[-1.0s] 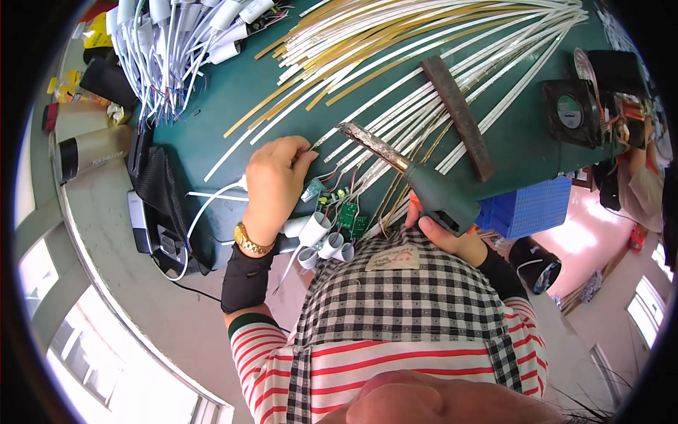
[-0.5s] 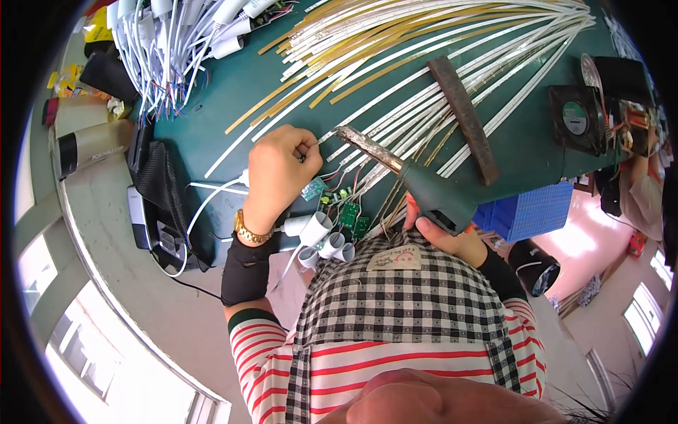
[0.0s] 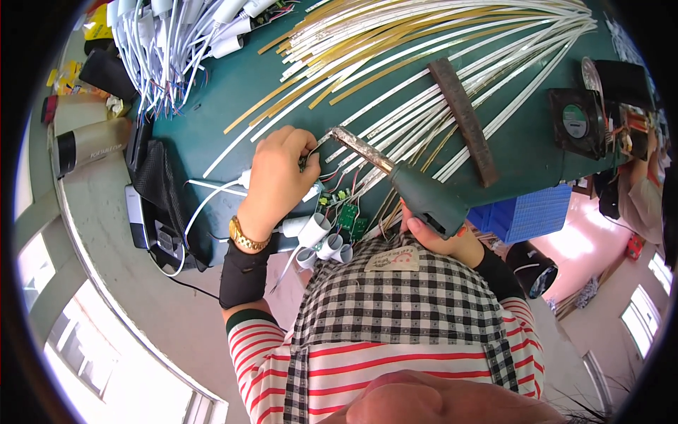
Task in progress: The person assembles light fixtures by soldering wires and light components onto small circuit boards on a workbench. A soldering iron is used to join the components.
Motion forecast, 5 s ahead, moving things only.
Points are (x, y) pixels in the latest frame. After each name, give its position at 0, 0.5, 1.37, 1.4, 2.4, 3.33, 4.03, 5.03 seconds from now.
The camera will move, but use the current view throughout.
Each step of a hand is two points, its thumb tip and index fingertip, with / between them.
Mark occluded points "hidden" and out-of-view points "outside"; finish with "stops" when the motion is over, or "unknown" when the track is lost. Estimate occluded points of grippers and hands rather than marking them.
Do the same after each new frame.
dark green soldering gun: (415, 189) (419, 191) (409, 195) (409, 195) (447, 178) (451, 175) (446, 175) (412, 191)
right hand: (402, 224)/(402, 213) (413, 223)/(410, 211) (410, 225)/(403, 203) (410, 225)/(403, 203) (440, 220)/(424, 188) (439, 215)/(426, 185) (440, 218)/(420, 187) (411, 228)/(409, 217)

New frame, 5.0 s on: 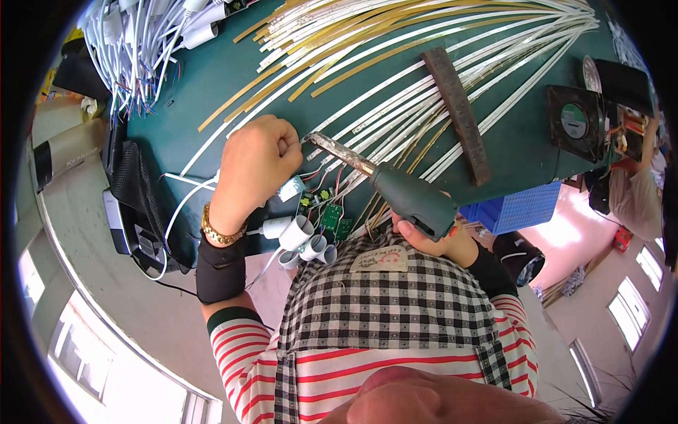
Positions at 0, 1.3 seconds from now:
dark green soldering gun: (398, 189) (468, 165)
right hand: (397, 227)/(394, 216) (443, 206)/(436, 171)

